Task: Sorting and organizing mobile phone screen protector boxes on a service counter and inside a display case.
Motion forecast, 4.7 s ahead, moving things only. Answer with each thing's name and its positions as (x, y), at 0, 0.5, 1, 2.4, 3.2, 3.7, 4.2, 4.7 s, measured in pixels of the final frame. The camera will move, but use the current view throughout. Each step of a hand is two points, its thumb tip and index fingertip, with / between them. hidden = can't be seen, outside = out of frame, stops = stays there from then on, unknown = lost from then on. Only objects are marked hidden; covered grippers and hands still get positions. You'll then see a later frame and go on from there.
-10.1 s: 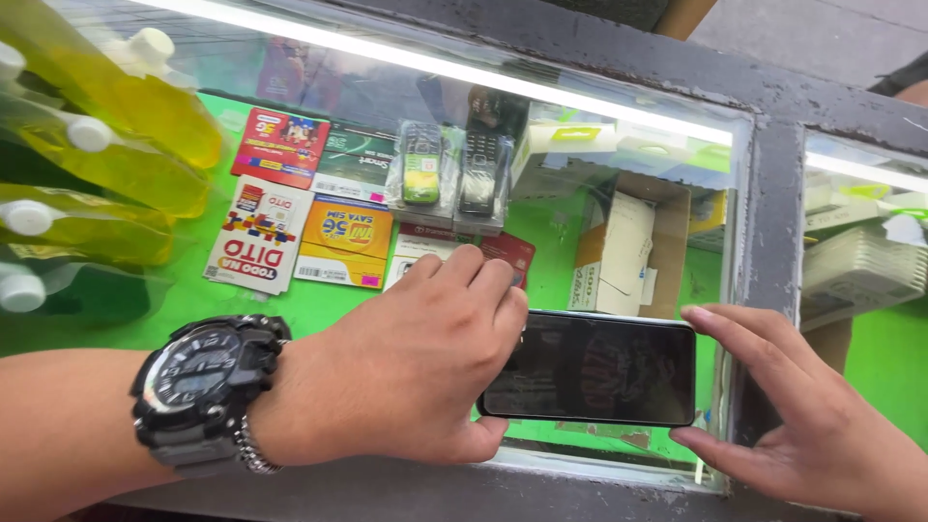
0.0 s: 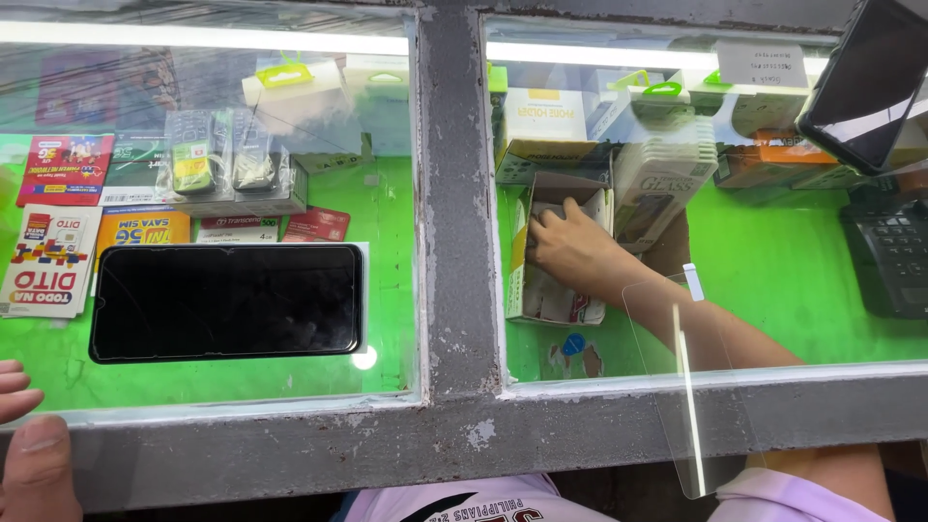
black smartphone: (226, 302) (226, 302) (226, 302) (303, 289) (337, 312) (343, 315) stops
screen protector with white printed backing: hidden hidden (557, 269) hidden (435, 367) (438, 371) (443, 369) (436, 366)
right hand: (554, 249)/(548, 256) (573, 259)/(564, 256) (591, 220)/(591, 248) unknown

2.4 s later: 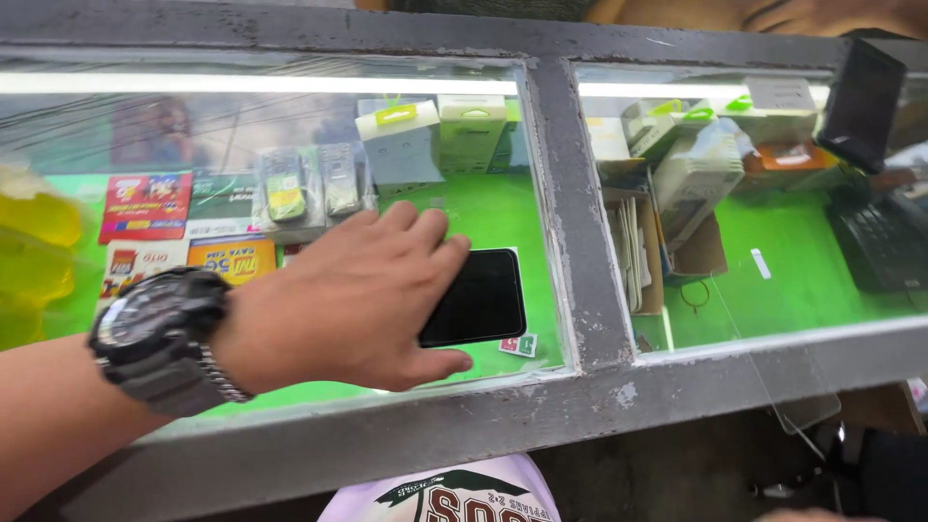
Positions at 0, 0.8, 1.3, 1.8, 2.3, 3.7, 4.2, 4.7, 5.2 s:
black smartphone: (442, 300) (479, 318) (483, 320) (483, 319) (484, 321) (369, 290) (411, 306) (453, 322) (458, 324)
screen protector with white printed backing: hidden (579, 355) (580, 359) (583, 357) (579, 355) (566, 354) (566, 349) (569, 349) (563, 344)
left hand: (470, 368)/(438, 275) (473, 364)/(441, 300) (484, 368)/(451, 296) (483, 363)/(451, 300) (484, 362)/(450, 302) (513, 353)/(472, 327) (521, 352)/(476, 325) (443, 377)/(409, 307) (446, 377)/(414, 312)

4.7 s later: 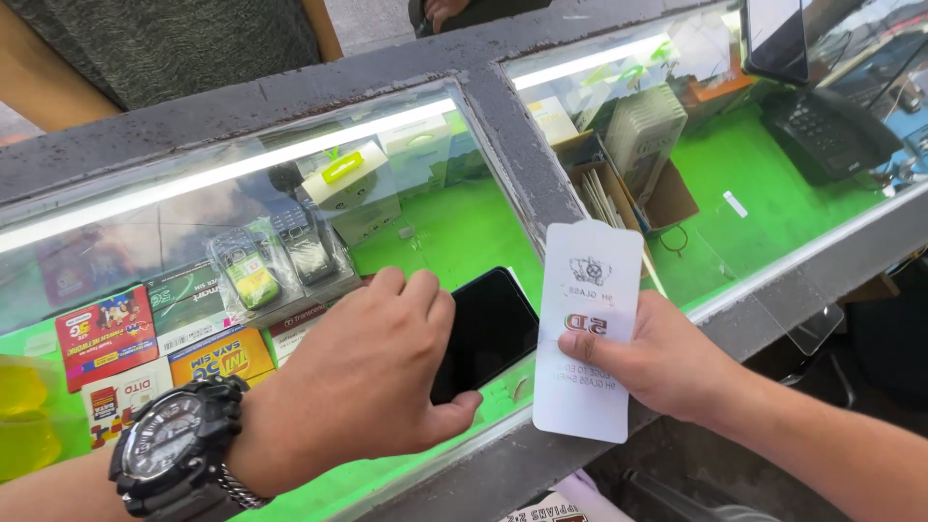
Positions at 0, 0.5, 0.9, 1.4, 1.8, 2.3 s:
screen protector with white printed backing: (587, 331) (580, 328) (568, 314) (577, 309) (566, 337) (561, 320)
left hand: (481, 402)/(424, 346) (485, 402)/(431, 349) (482, 408)/(432, 349) (487, 402)/(439, 340) stops
right hand: (563, 337)/(556, 335) (555, 333)/(553, 335) (545, 326)/(548, 333) (567, 329)/(559, 343) (553, 345)/(543, 369) (549, 334)/(559, 371)

